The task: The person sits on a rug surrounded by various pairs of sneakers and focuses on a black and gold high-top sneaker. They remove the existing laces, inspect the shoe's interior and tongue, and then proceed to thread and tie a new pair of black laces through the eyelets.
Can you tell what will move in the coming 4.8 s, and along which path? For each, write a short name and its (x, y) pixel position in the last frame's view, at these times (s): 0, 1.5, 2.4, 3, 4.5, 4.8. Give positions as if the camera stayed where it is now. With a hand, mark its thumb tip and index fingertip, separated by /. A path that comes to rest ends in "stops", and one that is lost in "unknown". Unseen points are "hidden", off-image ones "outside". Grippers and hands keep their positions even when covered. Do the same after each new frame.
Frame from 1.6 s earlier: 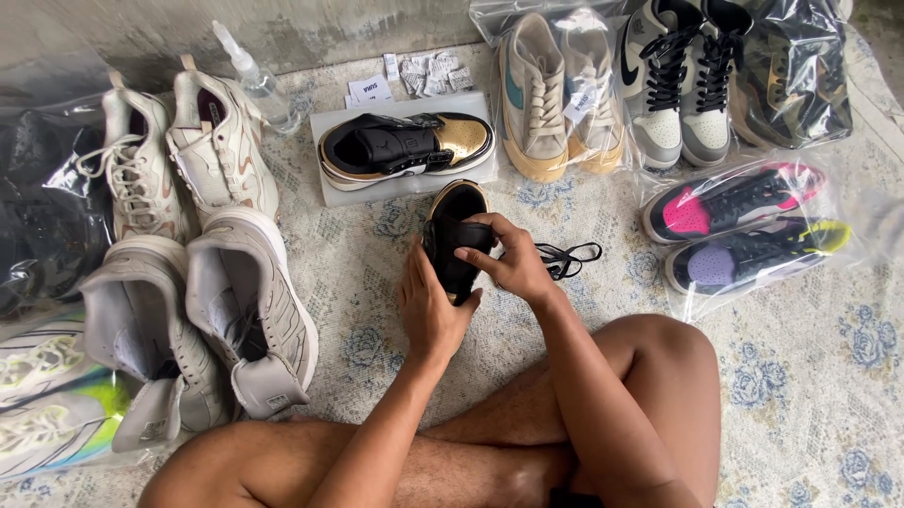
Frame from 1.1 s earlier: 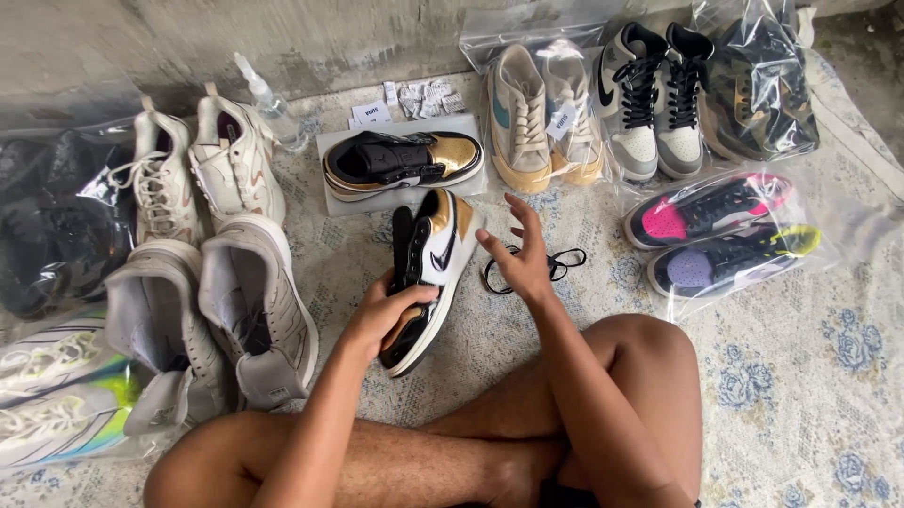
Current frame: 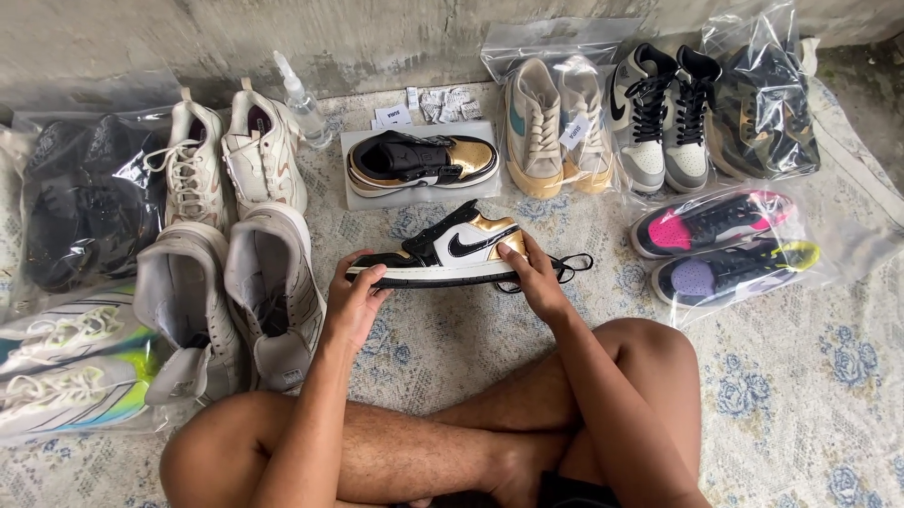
black, white and gold sneaker: (438, 254) (448, 288) (445, 263) stops
black shoelace: (562, 268) (562, 268) (541, 272) (494, 286) (417, 268) (421, 273)
left hand: (385, 266)/(368, 251) (467, 336)/(423, 267) (442, 314)/(413, 258) (434, 277)/(418, 257) (347, 253)/(353, 249) (385, 274)/(375, 267)
right hand: (505, 248)/(514, 232) (467, 293)/(487, 229) (515, 281)/(515, 260) (489, 281)/(490, 267) (569, 223)/(559, 225) (560, 226)/(551, 227)

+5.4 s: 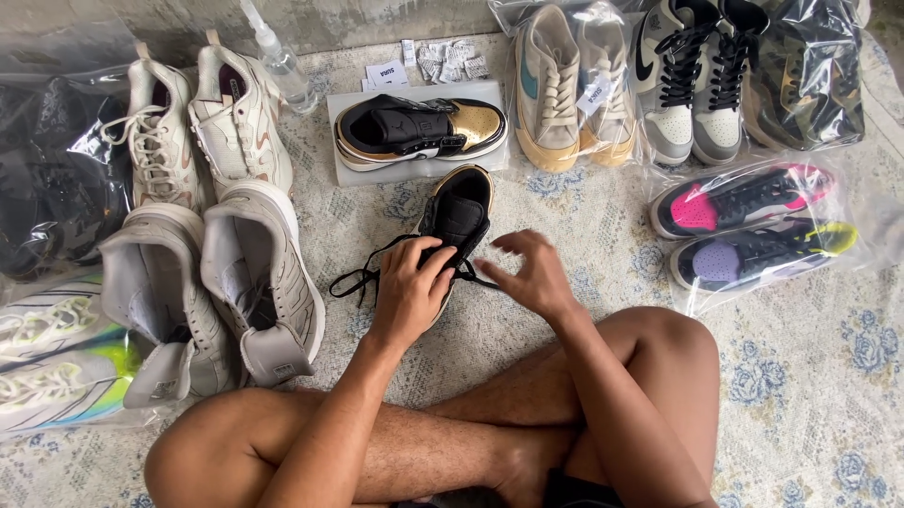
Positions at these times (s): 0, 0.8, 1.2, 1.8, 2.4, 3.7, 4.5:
black shoelace: (379, 271) (442, 266) (423, 255) (446, 270) (447, 283) (361, 304) (359, 312)
left hand: (449, 267)/(453, 250) (414, 249)/(420, 242) (334, 225)/(337, 218) (384, 260)/(384, 233) (414, 294)/(396, 320) (438, 299)/(431, 300) (463, 312)/(458, 308)
right hand: (481, 263)/(499, 243) (467, 278)/(464, 284) (541, 248)/(537, 276) (521, 260)/(515, 277) (484, 287)/(481, 298) (472, 295)/(469, 288) (472, 312)/(459, 307)

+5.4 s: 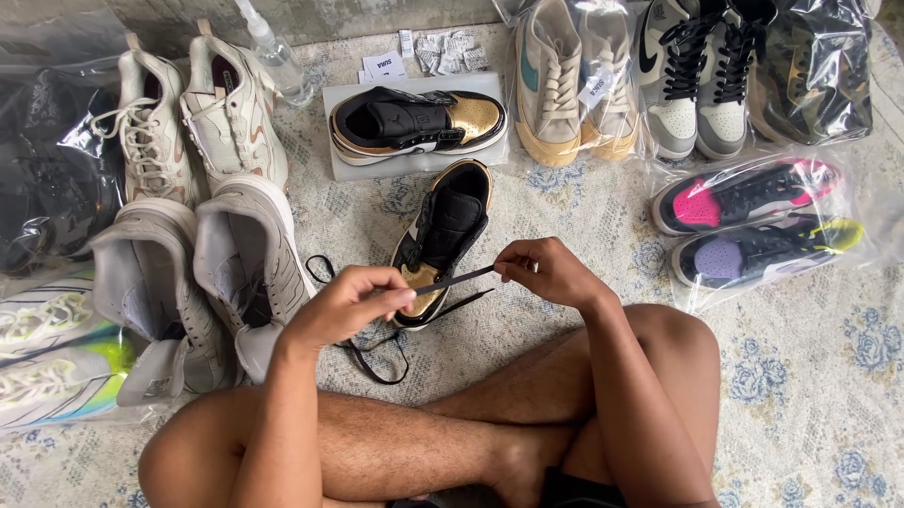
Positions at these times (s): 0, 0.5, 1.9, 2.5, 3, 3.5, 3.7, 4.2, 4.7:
black shoelace: (424, 292) (387, 292) (440, 273) (446, 277) (445, 286) (458, 273) (458, 270) (493, 263) (468, 274)
left hand: (409, 295)/(406, 315) (274, 315)/(287, 340) (371, 275)/(376, 291) (428, 292)/(433, 295) (419, 287)/(425, 292) (379, 282)/(376, 299) (372, 279)/(368, 297) (429, 298)/(431, 301) (395, 276)/(399, 290)
right hand: (504, 270)/(497, 272) (519, 275)/(521, 277) (502, 273)/(507, 281) (460, 268)/(457, 251) (454, 288)/(455, 294) (505, 272)/(508, 276) (515, 264)/(516, 265) (439, 294)/(442, 298) (500, 271)/(504, 273)

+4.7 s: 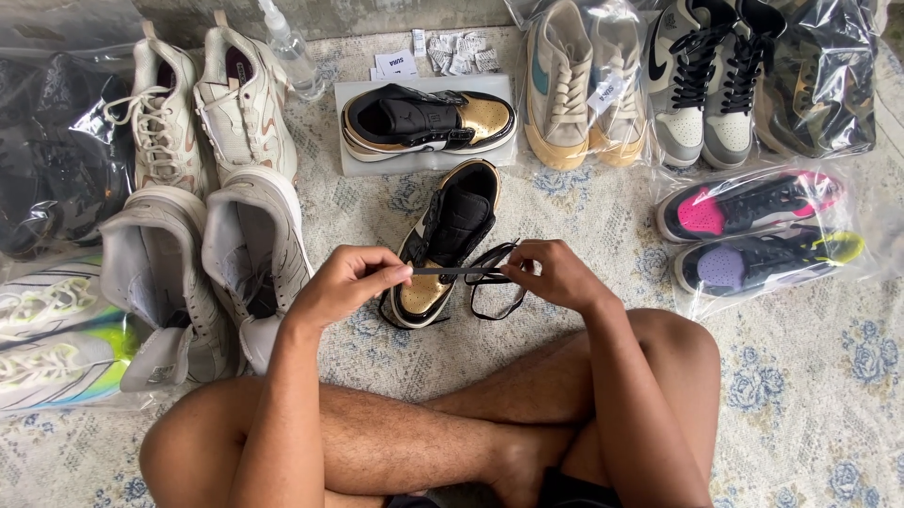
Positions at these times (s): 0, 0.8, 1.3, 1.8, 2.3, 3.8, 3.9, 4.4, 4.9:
black shoelace: (477, 274) (519, 268) (489, 275) (504, 265) (502, 275) (519, 260) (518, 261) (491, 269) (508, 266)
left hand: (407, 273)/(409, 287) (434, 295)/(438, 309) (407, 277)/(412, 290) (386, 258)/(386, 267) (386, 257)/(392, 264) (421, 246)/(429, 235) (410, 238)/(415, 225) (348, 214)/(346, 210) (416, 275)/(433, 236)
right hand: (508, 272)/(511, 273) (449, 293)/(438, 279) (509, 275)/(507, 278) (574, 250)/(576, 256) (544, 279)/(548, 277) (448, 283)/(450, 294) (446, 290)/(449, 297) (442, 308)/(447, 311) (443, 290)/(445, 297)

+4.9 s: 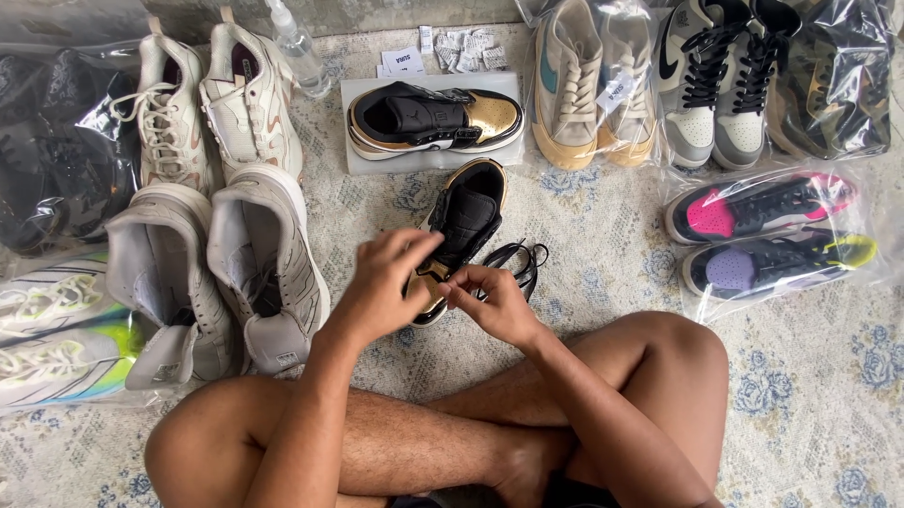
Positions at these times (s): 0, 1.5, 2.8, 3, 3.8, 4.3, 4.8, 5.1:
black shoelace: (511, 268) (497, 265) (428, 258) (434, 263) (419, 258) (441, 269) stops
left hand: (419, 276)/(436, 237) (436, 252)/(431, 271) (380, 224)/(372, 236) (399, 233)/(397, 236) (372, 228)/(361, 235) (434, 255)/(425, 269) (431, 254)/(427, 255) (429, 256)/(420, 271)
right hand: (447, 292)/(448, 299) (458, 282)/(456, 292) (470, 275)/(469, 283) (464, 278)/(462, 285) (464, 280)/(463, 286) (459, 282)/(457, 287) (456, 285)/(456, 288) (453, 288)/(453, 291)

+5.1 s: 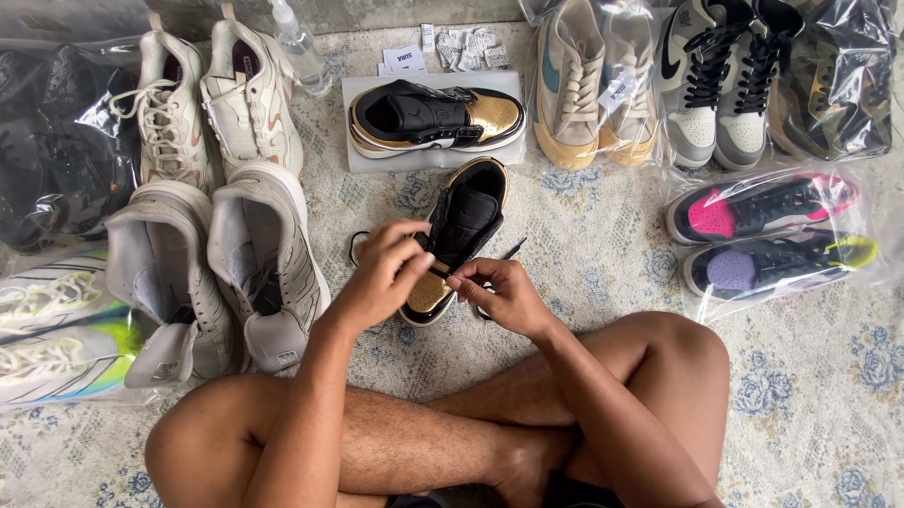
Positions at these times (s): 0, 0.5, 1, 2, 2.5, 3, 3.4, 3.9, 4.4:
black shoelace: (439, 271) (437, 265) (441, 268) (404, 253) (365, 250) (362, 247) (368, 247) (373, 249) (382, 254)
left hand: (431, 254)/(422, 270) (427, 245)/(421, 227) (431, 253)/(426, 261) (372, 228)/(369, 224) (433, 262)/(425, 275) (445, 276)/(443, 270) (432, 280)/(426, 289) (439, 279)/(441, 284) (477, 301)/(469, 305)
right hand: (455, 286)/(454, 289) (454, 282)/(454, 285) (456, 282)/(456, 285) (469, 283)/(471, 283) (462, 288)/(463, 288) (462, 283)/(460, 285) (466, 281)/(463, 283) (463, 271)/(465, 256) (464, 270)/(457, 285)

